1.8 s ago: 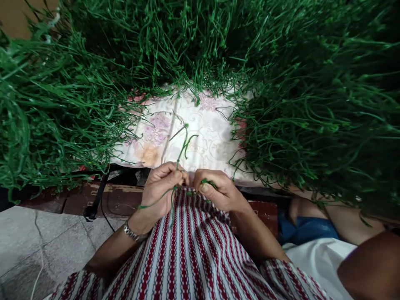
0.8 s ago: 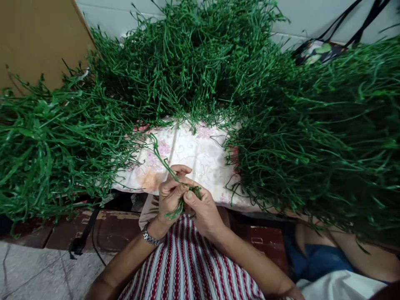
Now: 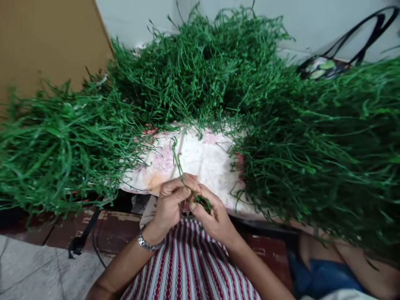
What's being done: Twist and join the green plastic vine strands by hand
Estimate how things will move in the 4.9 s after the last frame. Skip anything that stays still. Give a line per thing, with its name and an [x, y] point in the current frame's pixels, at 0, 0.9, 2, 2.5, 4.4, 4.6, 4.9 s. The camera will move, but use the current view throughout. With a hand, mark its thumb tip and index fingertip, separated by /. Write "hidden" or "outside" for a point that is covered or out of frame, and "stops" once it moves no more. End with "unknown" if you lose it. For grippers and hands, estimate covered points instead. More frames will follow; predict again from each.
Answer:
small bunch of green plastic sprigs: [202, 203] [206, 217] [270, 237] hidden hidden hidden hidden
left hand: [192, 188]/[197, 191] [176, 190]/[174, 203] unknown
right hand: [190, 203]/[192, 208] [194, 214]/[195, 219] [257, 230]/[249, 229] unknown

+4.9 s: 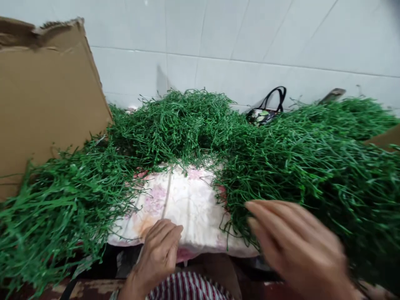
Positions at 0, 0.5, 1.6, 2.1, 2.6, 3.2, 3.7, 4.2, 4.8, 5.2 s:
tangled green plastic vine strands: hidden hidden [177, 205] [171, 223] [166, 246] [192, 228] [196, 233] [167, 252] [163, 264] [180, 256]
left hand: [174, 234]/[185, 229] [175, 238]/[184, 238] [171, 193]/[170, 183] [165, 215]/[164, 206] [165, 229]/[165, 225] [164, 207]/[171, 198] [154, 184]/[157, 175] [147, 217]/[144, 227] [168, 246]/[153, 259] [178, 237]/[185, 231]
right hand: [237, 221]/[230, 211] [156, 116]/[154, 95] [190, 231]/[187, 216] [205, 228]/[198, 217] [202, 190]/[196, 183] [193, 199]/[195, 209] [205, 221]/[204, 216] [183, 210]/[182, 197] [188, 226]/[183, 221] [189, 238]/[184, 230]

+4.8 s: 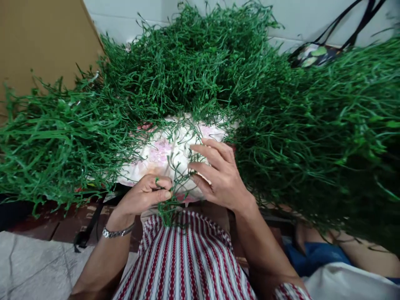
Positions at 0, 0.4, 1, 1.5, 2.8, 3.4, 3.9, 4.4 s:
tangled green plastic vine strands: [169, 204] [185, 201] [185, 204] [191, 205] [190, 202] [189, 224] [184, 204] [180, 209]
left hand: [174, 191]/[160, 200] [184, 185]/[191, 181] [191, 192]/[192, 195] [187, 193]/[191, 199] [190, 195]/[192, 192] [188, 209]/[184, 221] [188, 190]/[190, 193] [185, 200]/[188, 197]
right hand: [195, 177]/[190, 172] [196, 187]/[191, 180] [197, 195]/[194, 188] [199, 193]/[195, 191] [192, 198]/[193, 194] [196, 216]/[198, 223] [182, 201]/[187, 195] [186, 205]/[189, 203]

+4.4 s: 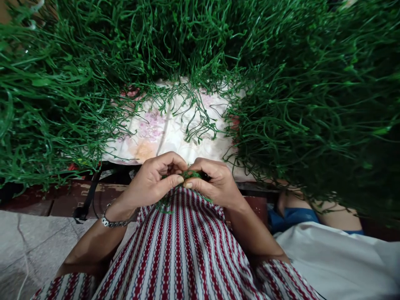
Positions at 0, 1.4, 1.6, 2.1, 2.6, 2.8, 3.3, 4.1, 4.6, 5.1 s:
tangled green plastic vine strands: [178, 185] [180, 202] [178, 204] [156, 186] [162, 181] [162, 182] [163, 183] [162, 187] [158, 179] [164, 178]
small bunch of green plastic sprigs: hidden hidden hidden [205, 167] [186, 149] [184, 157] [183, 159] [183, 169] [210, 152] [186, 160]
left hand: [183, 176]/[186, 172] [189, 193]/[180, 202] [188, 194]/[177, 202] [170, 160]/[164, 165] [175, 147]/[171, 153] [176, 152]/[173, 158] [171, 153]/[170, 156] [167, 145]/[164, 152] [168, 139]/[165, 142] [163, 139]/[164, 131]
right hand: [184, 181]/[187, 178] [190, 198]/[194, 200] [186, 201]/[188, 200] [202, 165]/[200, 169] [175, 154]/[179, 146] [168, 168]/[176, 158] [169, 166]/[169, 155] [169, 172]/[176, 181] [200, 149]/[195, 153] [171, 165]/[171, 164]

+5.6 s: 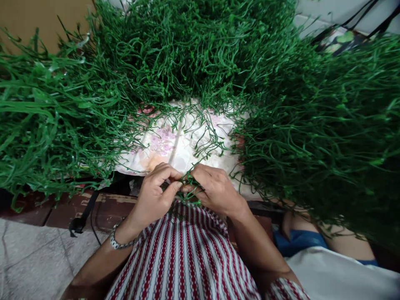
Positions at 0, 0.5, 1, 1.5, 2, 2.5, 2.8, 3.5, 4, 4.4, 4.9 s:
tangled green plastic vine strands: [180, 196] [181, 210] [170, 241] [168, 242] [160, 194] [172, 194] [172, 197] [173, 202] [165, 227] [165, 232] [177, 205]
small bunch of green plastic sprigs: [193, 180] [190, 190] [199, 223] [200, 228] [224, 172] [192, 176] [192, 174] [192, 186] [195, 208] [199, 210] [210, 186]
left hand: [179, 181]/[181, 183] [188, 199]/[180, 207] [187, 231]/[169, 225] [181, 236]/[160, 225] [181, 169]/[166, 179] [181, 167]/[180, 174] [184, 170]/[182, 176] [183, 183]/[176, 188] [187, 220]/[171, 221] [186, 219]/[178, 224] [183, 186]/[181, 189]
right hand: [185, 185]/[192, 186] [194, 196]/[195, 202] [197, 222]/[205, 228] [208, 222]/[215, 224] [208, 169]/[204, 174] [177, 184]/[180, 174] [178, 181]/[181, 174] [193, 188]/[188, 189] [191, 224]/[192, 220] [193, 225]/[192, 222] [206, 187]/[203, 189]

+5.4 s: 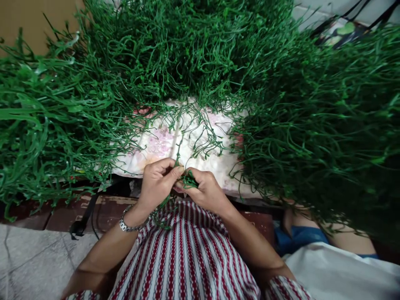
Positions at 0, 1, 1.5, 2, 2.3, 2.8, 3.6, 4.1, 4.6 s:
tangled green plastic vine strands: [166, 204] [161, 185] [170, 194] [182, 195] [191, 198] [182, 186] [176, 180] [184, 182] [186, 222]
small bunch of green plastic sprigs: [189, 179] [210, 178] [201, 203] hidden hidden hidden hidden hidden hidden
left hand: [184, 168]/[180, 175] [166, 149]/[166, 156] [164, 149]/[162, 158] [178, 158]/[175, 168] [191, 157]/[189, 165] [188, 126]/[192, 140] [173, 178]/[176, 174] [178, 187]/[181, 184] [177, 222]/[160, 230]
right hand: [177, 186]/[184, 186] [199, 175]/[196, 173] [201, 199]/[191, 196] unknown

